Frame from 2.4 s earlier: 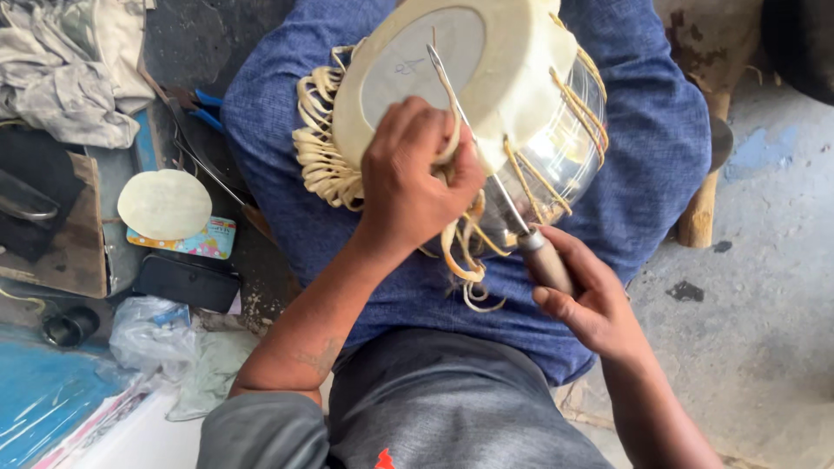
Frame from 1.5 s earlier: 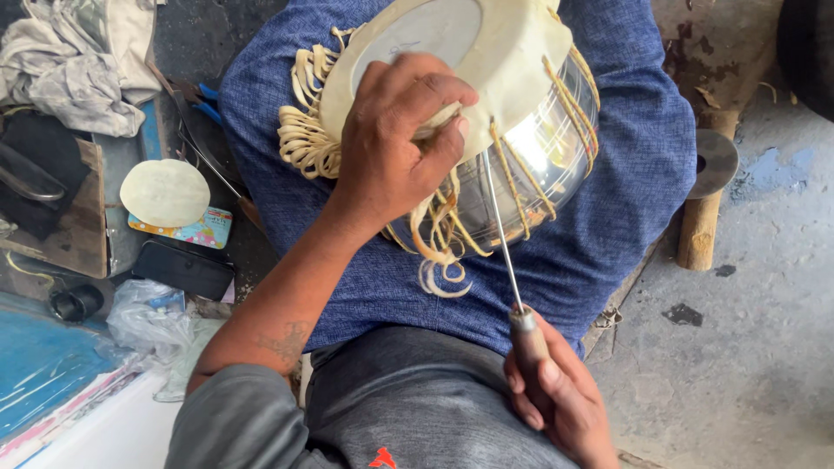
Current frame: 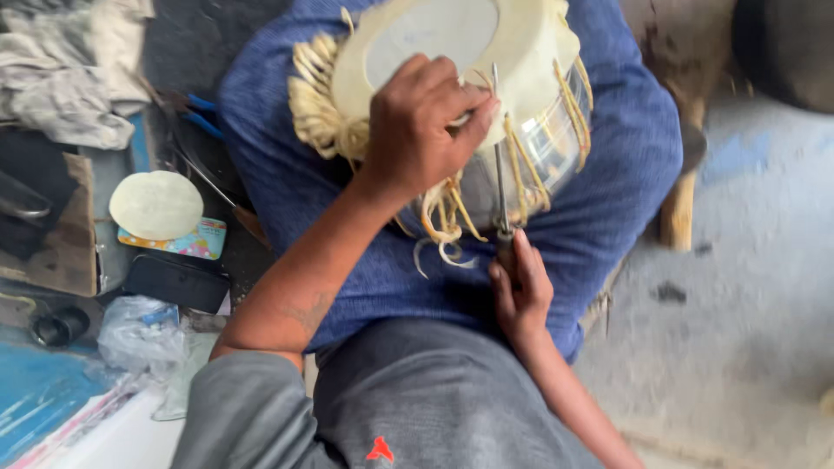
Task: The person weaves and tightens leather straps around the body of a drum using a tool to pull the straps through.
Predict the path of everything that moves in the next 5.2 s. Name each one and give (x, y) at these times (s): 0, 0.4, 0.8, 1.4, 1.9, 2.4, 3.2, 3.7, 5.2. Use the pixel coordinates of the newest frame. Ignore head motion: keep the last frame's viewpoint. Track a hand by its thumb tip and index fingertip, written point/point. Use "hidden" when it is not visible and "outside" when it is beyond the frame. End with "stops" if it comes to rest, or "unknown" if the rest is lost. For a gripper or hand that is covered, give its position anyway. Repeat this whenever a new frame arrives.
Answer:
metal drum with cream skin head: (469, 98) (457, 113) (452, 105) (447, 107) (451, 135) (480, 274) (454, 115) (436, 118) (479, 107)
long awl with wooden handle: (503, 215) (487, 267) (466, 255) (466, 255) (466, 255) (466, 255) (466, 255) (466, 255) (512, 272)
cream leather lacing strap: (440, 208) (430, 210) (429, 209) (449, 208) (524, 297) (425, 288) (437, 219) (425, 219) (425, 171)
left hand: (484, 101)/(471, 99) (465, 136)/(475, 137) (469, 156)/(476, 133) (468, 164)/(474, 164) (471, 263)/(466, 258) (572, 443)/(685, 468) (469, 133)/(460, 134) (456, 154)/(443, 143) (474, 74)/(444, 64)
right hand: (494, 264)/(518, 227) (456, 248)/(481, 223) (452, 207)/(460, 189) (454, 217)/(471, 215) (617, 335)/(628, 327) (657, 377)/(706, 379) (541, 199)/(554, 192) (494, 133)/(499, 128) (512, 336)/(529, 278)

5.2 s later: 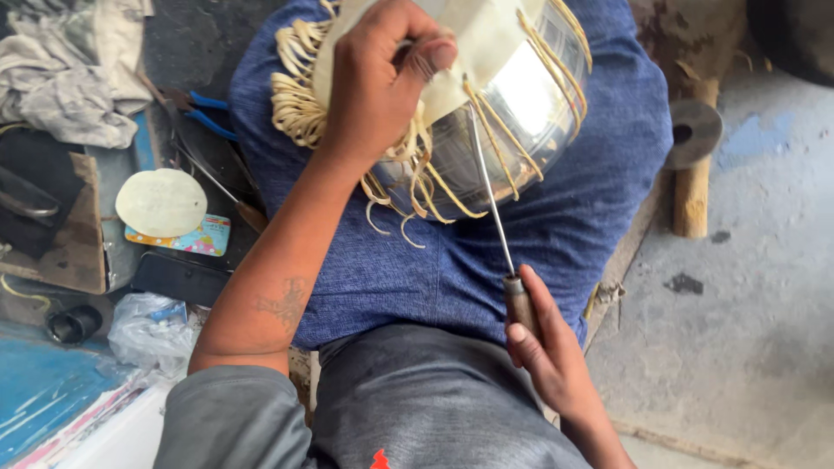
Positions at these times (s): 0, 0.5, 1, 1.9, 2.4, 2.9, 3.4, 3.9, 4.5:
metal drum with cream skin head: (469, 85) (453, 72) (453, 38) (449, 66) (434, 44) (429, 74) (420, 88) (405, 86) (405, 79)
long awl with wooden handle: (509, 263) (493, 218) (508, 183) (546, 263) (520, 190) (488, 207) (443, 77) stops
cream leather lacing strap: (414, 156) (416, 175) (430, 161) (386, 157) (373, 150) (402, 196) (422, 128) (422, 110) (454, 189)
left hand: (464, 49)/(433, 39) (446, 51)/(446, 46) (451, 31)/outside (437, 14)/(412, 32) (419, 28)/(406, 39) (454, 103)/(442, 97) (395, 114)/(448, 71) (400, 115)/(389, 109) (421, 233)/(431, 218)
right hand: (512, 330)/(532, 269) (490, 279)/(509, 231) (522, 231)/(528, 196) (543, 314)/(556, 285) (533, 233)/(538, 218) (501, 244)/(516, 214) (443, 154)/(454, 148) (437, 163)/(441, 144) (493, 280)/(501, 266)

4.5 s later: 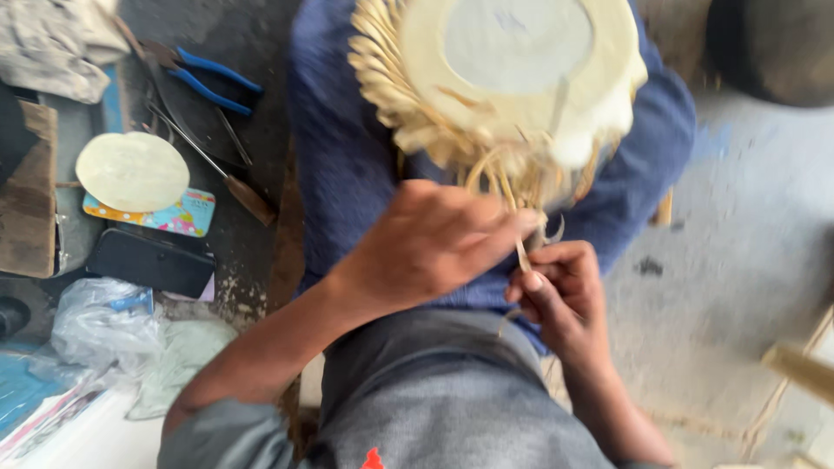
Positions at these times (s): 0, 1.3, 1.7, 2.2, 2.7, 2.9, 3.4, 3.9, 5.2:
metal drum with cream skin head: (521, 78) (513, 109) (502, 102) (497, 104) (504, 96) (502, 92) (517, 97) (522, 94) (513, 70)
long awl with wooden handle: (545, 195) (511, 226) (510, 220) (521, 220) (521, 220) (521, 220) (537, 249) (568, 278) (545, 177)
cream leather lacing strap: (511, 189) (494, 169) (494, 179) (495, 173) (503, 166) (495, 152) (475, 140) (498, 161) (506, 151)
left hand: (486, 226)/(497, 213) (504, 103)/(499, 107) (490, 112)/(483, 119) (508, 94)/(498, 103) (505, 162)/(485, 156) (508, 125)/(506, 128) (484, 102)/(477, 105) (511, 116)/(485, 102) (522, 78)/(483, 99)
right hand: (535, 276)/(541, 263) (499, 272)/(517, 243) (506, 274)/(513, 239) (539, 199)/(555, 191) (560, 65)/(556, 73) (553, 132)/(573, 135) (532, 303)/(552, 246) (591, 352)/(551, 298) (539, 236)/(546, 195)

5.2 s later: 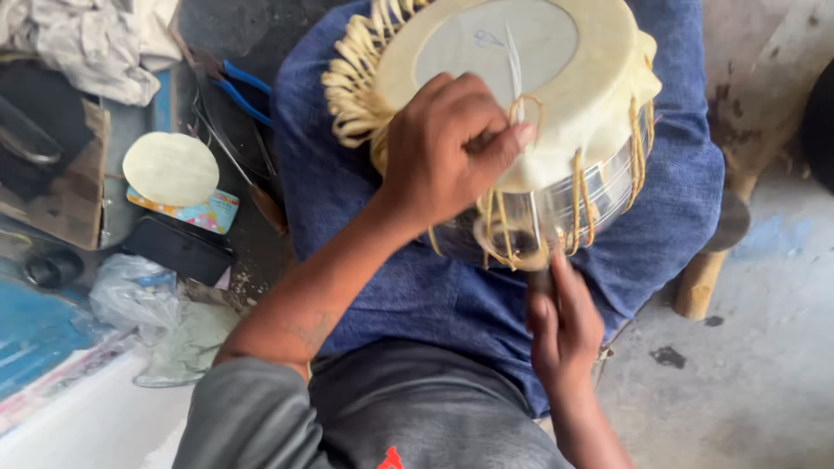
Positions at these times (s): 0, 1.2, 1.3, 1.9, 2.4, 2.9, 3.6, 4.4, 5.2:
metal drum with cream skin head: (521, 117) (487, 250) (487, 250) (498, 163) (503, 152) (498, 151) (499, 155) (528, 167) (537, 150)
long awl with wooden handle: (538, 241) (438, 453) (438, 453) (474, 276) (477, 278) (474, 291) (474, 291) (531, 308) (546, 315)
cream leather lacing strap: (502, 202) (464, 307) (468, 330) (471, 170) (489, 159) (529, 139) (533, 144) (515, 160) (494, 143)
left hand: (533, 127)/(487, 140) outside/(545, 457) outside (517, 172)/(510, 171) (522, 170)/(510, 172) (513, 201)/(488, 189) (516, 207)/(500, 204) (527, 128)/(502, 127) (529, 128)/(523, 119)
right hand: (537, 286)/(555, 243) (638, 466)/outside outside (462, 295)/(486, 272) (463, 295)/(493, 281) (563, 167)/(572, 179) (557, 160)/(568, 177) (507, 347)/(543, 312) (554, 374)/(539, 308)

